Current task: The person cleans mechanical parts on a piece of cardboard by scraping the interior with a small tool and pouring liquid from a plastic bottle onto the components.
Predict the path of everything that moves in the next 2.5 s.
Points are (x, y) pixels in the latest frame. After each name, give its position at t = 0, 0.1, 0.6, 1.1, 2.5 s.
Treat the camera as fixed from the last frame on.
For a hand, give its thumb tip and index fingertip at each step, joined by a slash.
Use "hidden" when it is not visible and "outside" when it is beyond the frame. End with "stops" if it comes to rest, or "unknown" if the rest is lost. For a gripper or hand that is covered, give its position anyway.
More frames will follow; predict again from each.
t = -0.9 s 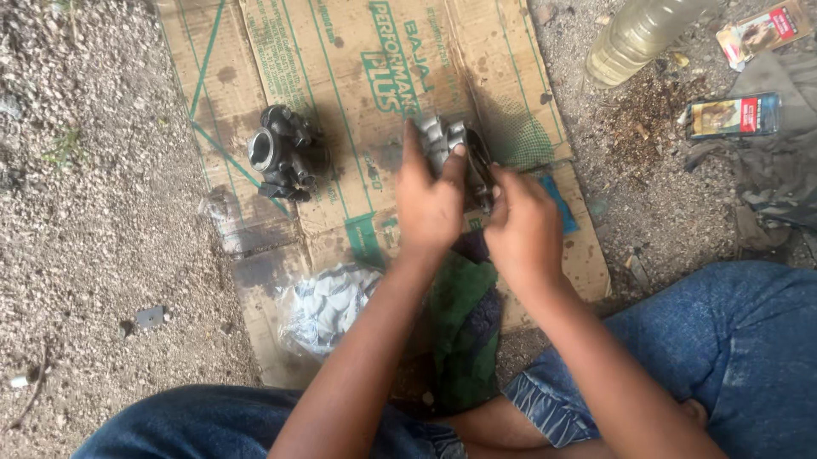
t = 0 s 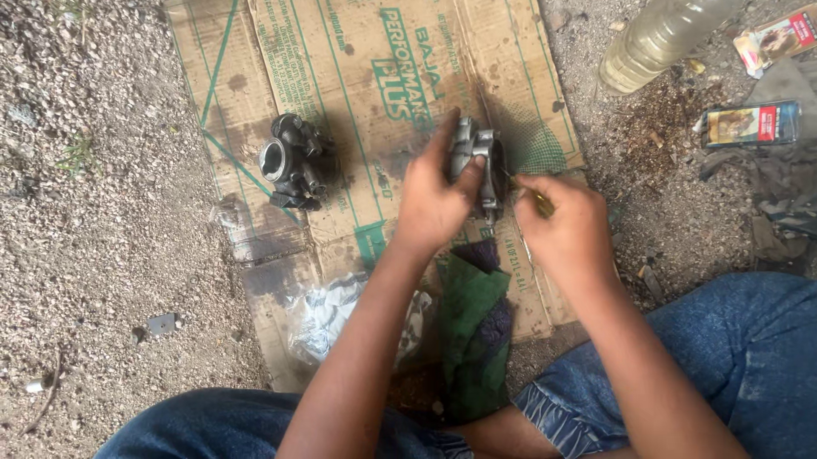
silver metal carburetor bowl: (476, 168) (474, 168) (479, 161) (480, 153) (441, 162)
small yellow-handled scraping tool: (532, 195) (530, 191) (510, 176) (515, 165) (579, 174)
left hand: (475, 163)/(450, 107) (473, 163)/(449, 108) (473, 159)/(443, 110) (483, 160)/(440, 110) (409, 182)/(398, 173)
right hand: (524, 193)/(521, 174) (526, 192)/(523, 174) (514, 189)/(511, 174) (519, 176)/(520, 158) (574, 184)/(575, 171)

